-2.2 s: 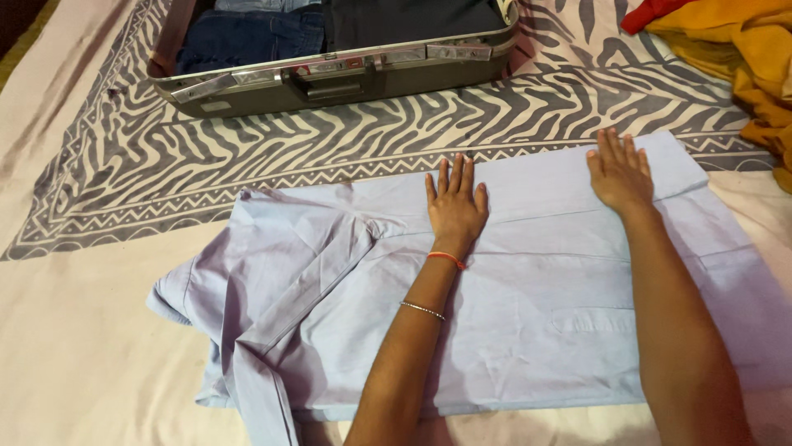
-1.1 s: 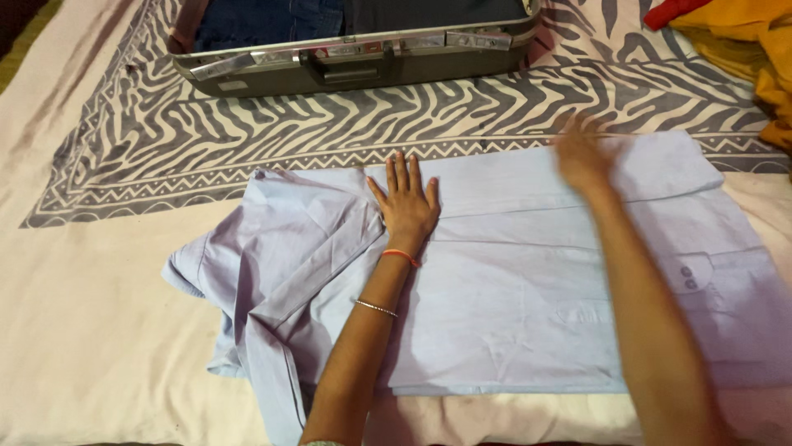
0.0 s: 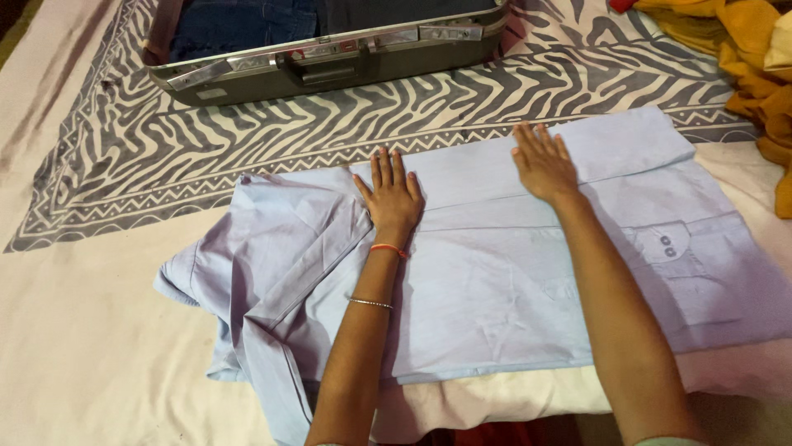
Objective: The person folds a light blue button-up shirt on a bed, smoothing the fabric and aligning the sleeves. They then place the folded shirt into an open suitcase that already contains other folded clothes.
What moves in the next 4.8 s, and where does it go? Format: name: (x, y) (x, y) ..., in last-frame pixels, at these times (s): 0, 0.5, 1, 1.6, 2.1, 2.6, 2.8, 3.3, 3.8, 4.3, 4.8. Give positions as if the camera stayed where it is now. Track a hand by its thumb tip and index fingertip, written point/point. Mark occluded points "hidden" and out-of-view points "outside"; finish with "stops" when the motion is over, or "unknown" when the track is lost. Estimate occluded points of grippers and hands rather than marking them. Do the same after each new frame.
light blue button-up shirt: (470, 263) (470, 263) (475, 263) (468, 279) (461, 276) (468, 286) (468, 279) (453, 281) (475, 250) (475, 241) (481, 252)
left hand: (410, 175)/(393, 151) (411, 176)/(393, 152) (418, 191)/(402, 163) (297, 356)/(310, 331) (367, 262)/(365, 247) (399, 364)/(419, 273) (417, 259)/(411, 240) (430, 171)/(427, 167) (374, 205)/(350, 197) (314, 158)/(305, 161) (342, 164)/(338, 155)
right hand: (515, 149)/(517, 124) (600, 135)/(609, 113) (610, 149)/(628, 126) (504, 204)/(500, 191) (376, 351)/(364, 320) (466, 235)/(453, 228) (461, 232)/(451, 212) (441, 282)/(437, 209) (634, 130)/(625, 122) (663, 128)/(658, 117) (656, 157)/(657, 146)

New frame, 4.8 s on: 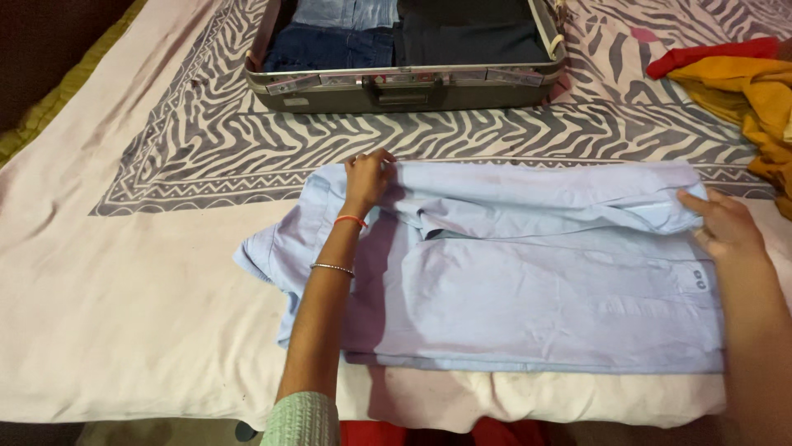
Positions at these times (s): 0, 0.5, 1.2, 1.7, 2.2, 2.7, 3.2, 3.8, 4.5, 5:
left hand: (394, 167)/(391, 158) (436, 234)/(435, 228) (341, 187)/(334, 154) (314, 185)/(313, 165) (408, 223)/(411, 215) (333, 196)/(334, 168) (315, 184)/(319, 173) (307, 181)/(314, 171) (447, 239)/(436, 202) (449, 235)/(409, 205)
right hand: (682, 195)/(684, 186) (694, 197)/(713, 161) (676, 210)/(689, 200) (679, 220)/(690, 198) (618, 204)/(623, 184) (441, 256)/(429, 243) (453, 268)/(439, 254) (454, 287)/(431, 269) (453, 258)/(448, 244) (531, 207)/(538, 183)

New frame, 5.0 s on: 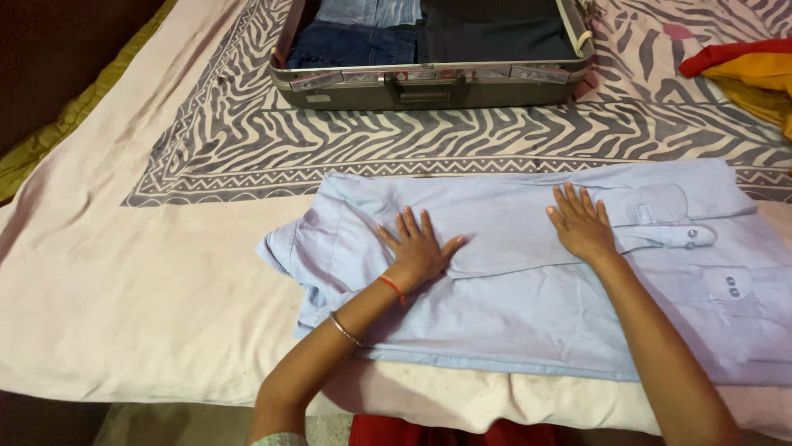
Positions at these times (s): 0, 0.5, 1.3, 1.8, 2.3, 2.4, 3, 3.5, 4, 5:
light blue button-up shirt: (530, 268) (520, 269) (535, 268) (536, 271) (525, 272) (521, 269) (519, 265) (516, 267) (513, 266) (513, 274)
left hand: (463, 236)/(423, 207) (497, 217)/(474, 189) (453, 213)/(420, 194) (391, 194)/(356, 186) (461, 200)/(445, 183) (458, 202)/(442, 184) (458, 206)/(441, 184) stops
right hand: (547, 211)/(554, 188) (567, 208)/(578, 184) (476, 204)/(478, 180) (455, 217)/(456, 193) (459, 219)/(455, 189) (461, 216)/(456, 188) (559, 194)/(568, 172) (546, 185)/(559, 164) (498, 205)/(503, 182) (576, 193)/(590, 176)

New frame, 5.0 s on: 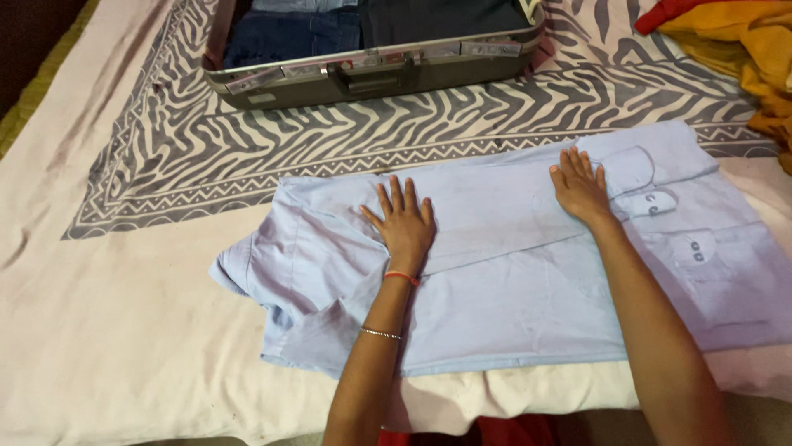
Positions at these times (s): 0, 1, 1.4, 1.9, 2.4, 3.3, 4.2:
light blue button-up shirt: (495, 260) (496, 261) (493, 264) (493, 264) (489, 265) (488, 267) (462, 260)
left hand: (427, 201)/(406, 180) (422, 199)/(394, 181) (355, 191)/(316, 185) (492, 193)/(463, 168) (481, 198)/(452, 174) (423, 189)/(386, 169) (752, 362)/(734, 278)
right hand: (550, 169)/(563, 150) (506, 183)/(509, 158) (507, 184)/(510, 159) (508, 185)/(512, 158) (554, 176)/(560, 152) (553, 177)/(560, 153) (705, 198)/(720, 206)

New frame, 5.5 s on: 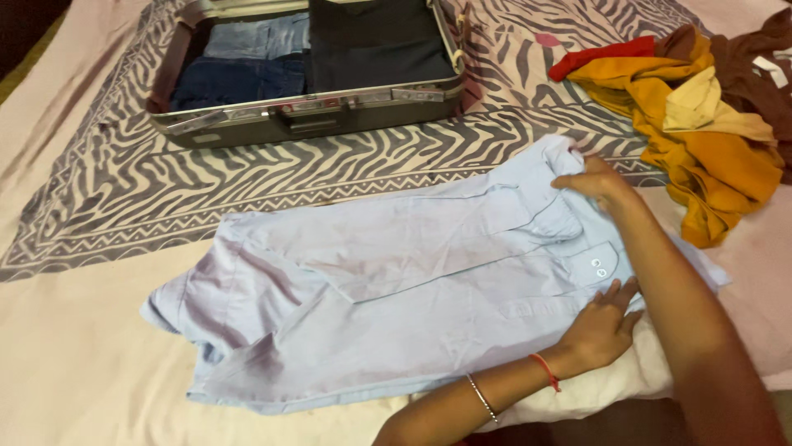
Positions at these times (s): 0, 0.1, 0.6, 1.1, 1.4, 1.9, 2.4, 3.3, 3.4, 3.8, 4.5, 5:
light blue button-up shirt: (427, 282) (425, 276) (408, 277) (356, 294) (348, 303) (344, 308) (342, 307) (364, 300) (368, 299) (362, 296) (359, 297) (439, 243)
left hand: (637, 317)/(637, 279) (630, 314)/(637, 271) (526, 325)/(537, 277) (405, 360)/(411, 339) (357, 372)/(371, 364) (357, 379)/(338, 321) (367, 328)/(364, 321) (347, 248)/(319, 223) (338, 229)/(308, 213) (330, 210)/(321, 195) (500, 314)/(508, 306) (566, 269)/(574, 258)
right hand: (555, 187)/(566, 175) (548, 178)/(559, 164) (477, 160)/(486, 134) (363, 214)/(376, 207) (390, 204)/(393, 205) (391, 252)/(388, 241) (338, 271)/(339, 265) (455, 199)/(467, 183) (455, 199)/(470, 187) (459, 196)/(463, 192) (453, 194)/(457, 199) (528, 141)/(537, 137)

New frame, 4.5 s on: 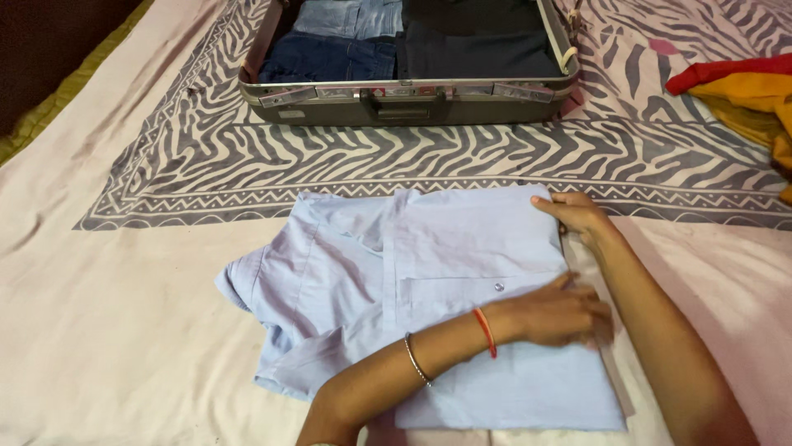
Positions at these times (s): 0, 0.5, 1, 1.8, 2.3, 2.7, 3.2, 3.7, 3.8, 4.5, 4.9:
light blue button-up shirt: (423, 302) (516, 255) (539, 251) (544, 249) (546, 246) (546, 249) (541, 251) (532, 248) stops
left hand: (594, 352)/(604, 344) (684, 313)/(696, 302) (680, 316)/(700, 306) (559, 271)/(551, 242) (563, 288)/(547, 240) (565, 288)/(536, 238) (558, 264)/(527, 219) (545, 184)/(525, 152) (544, 185)/(523, 154) (533, 191)/(523, 163) (532, 193)/(523, 165)
right hand: (537, 204)/(540, 209) (636, 154)/(647, 150) (643, 176)/(647, 165) (532, 151)/(530, 155) (511, 157)/(521, 134) (514, 196)/(524, 170) (512, 184)/(521, 159) (517, 186)/(529, 153) (522, 178)/(542, 145) (575, 169)/(584, 149) (665, 181)/(681, 167)

